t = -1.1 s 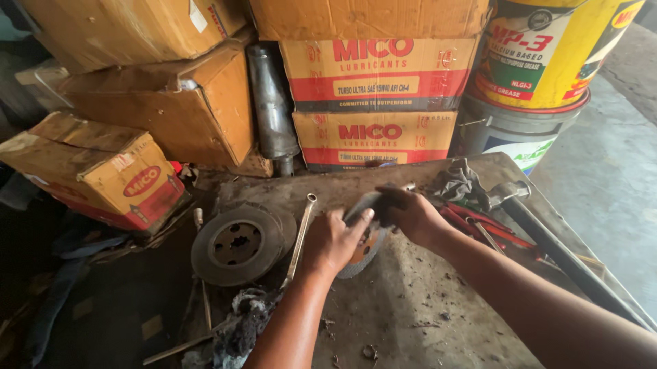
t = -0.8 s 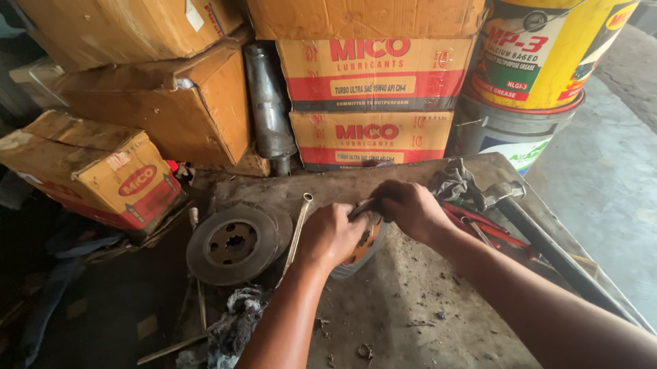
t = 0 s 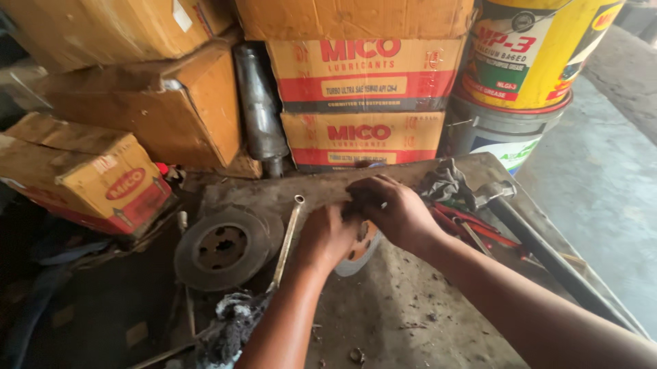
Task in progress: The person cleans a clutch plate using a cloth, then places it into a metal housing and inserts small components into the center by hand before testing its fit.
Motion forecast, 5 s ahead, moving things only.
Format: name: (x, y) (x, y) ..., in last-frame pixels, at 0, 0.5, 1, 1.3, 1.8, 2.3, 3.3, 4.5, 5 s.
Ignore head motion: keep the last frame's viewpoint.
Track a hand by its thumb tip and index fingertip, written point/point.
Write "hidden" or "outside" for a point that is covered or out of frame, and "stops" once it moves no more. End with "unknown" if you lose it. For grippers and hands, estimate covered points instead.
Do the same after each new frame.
clutch plate with copper center and grey patterned rim: (358, 236) (366, 232) (355, 241) (355, 240) (345, 216) (354, 238) (354, 231) (351, 236) (348, 235)
small dark cloth: (359, 203) (389, 185) (347, 210) (368, 205) (361, 183) (354, 198) (359, 196) (349, 201) (367, 198)
left hand: (362, 208)/(355, 213) (369, 212)/(361, 220) (359, 212)/(351, 213) (357, 211)/(352, 211) (340, 195)/(334, 196) (355, 200)/(355, 214) (366, 206)/(355, 220) (355, 205)/(351, 219) (353, 209)/(346, 212)
right hand: (367, 207)/(359, 189) (389, 183)/(381, 176) (357, 213)/(343, 203) (365, 207)/(361, 194) (365, 189)/(356, 175) (354, 195)/(352, 183) (365, 197)/(358, 184) (355, 207)/(349, 188) (370, 202)/(364, 189)

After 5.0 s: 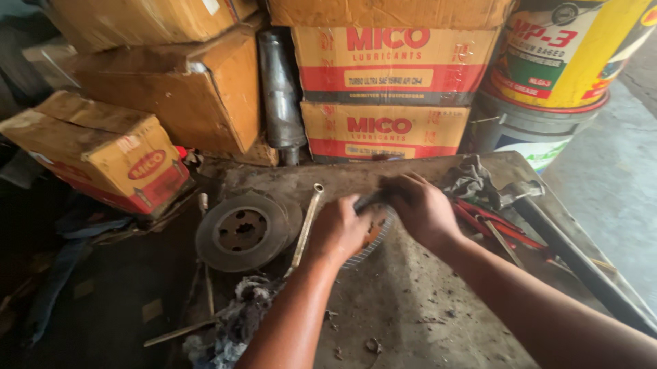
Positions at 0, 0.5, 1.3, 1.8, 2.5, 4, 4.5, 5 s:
clutch plate with copper center and grey patterned rim: (370, 231) (367, 230) (368, 240) (367, 233) (373, 236) (354, 237) (358, 234) (372, 226)
small dark cloth: (390, 194) (392, 204) (361, 208) (401, 211) (387, 197) (373, 241) (371, 251) (400, 216)
left hand: (376, 205)/(368, 208) (375, 208)/(364, 214) (372, 210)/(368, 221) (372, 204)/(362, 208) (378, 214)/(365, 220) (344, 202)/(340, 213) (350, 202)/(353, 212) (366, 203)/(358, 212)
right hand: (393, 198)/(387, 185) (395, 208)/(389, 194) (370, 210)/(363, 198) (399, 209)/(393, 200) (389, 205)/(380, 188) (374, 246)/(372, 232) (369, 251)/(359, 253) (402, 207)/(392, 220)

